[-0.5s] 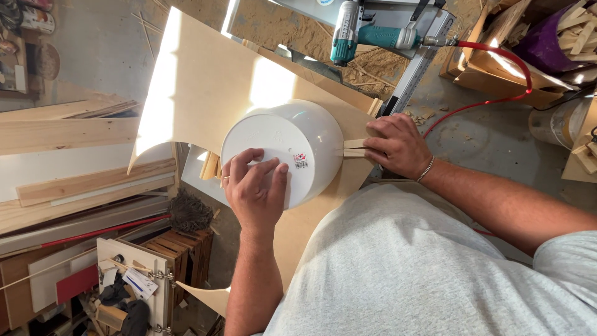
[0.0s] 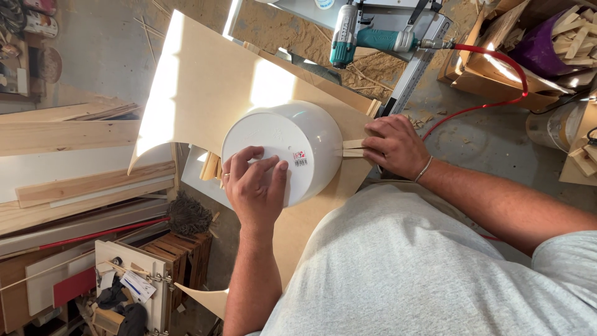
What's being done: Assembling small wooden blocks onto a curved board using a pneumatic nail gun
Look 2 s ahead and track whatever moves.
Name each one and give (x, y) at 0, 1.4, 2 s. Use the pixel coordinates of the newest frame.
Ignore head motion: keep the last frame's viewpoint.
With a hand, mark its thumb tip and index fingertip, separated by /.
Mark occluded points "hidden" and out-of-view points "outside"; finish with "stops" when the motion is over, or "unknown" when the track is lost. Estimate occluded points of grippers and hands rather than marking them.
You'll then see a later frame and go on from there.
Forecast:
right hand: (361, 152)/(365, 143) (377, 135)/(377, 127) (377, 135)/(377, 127)

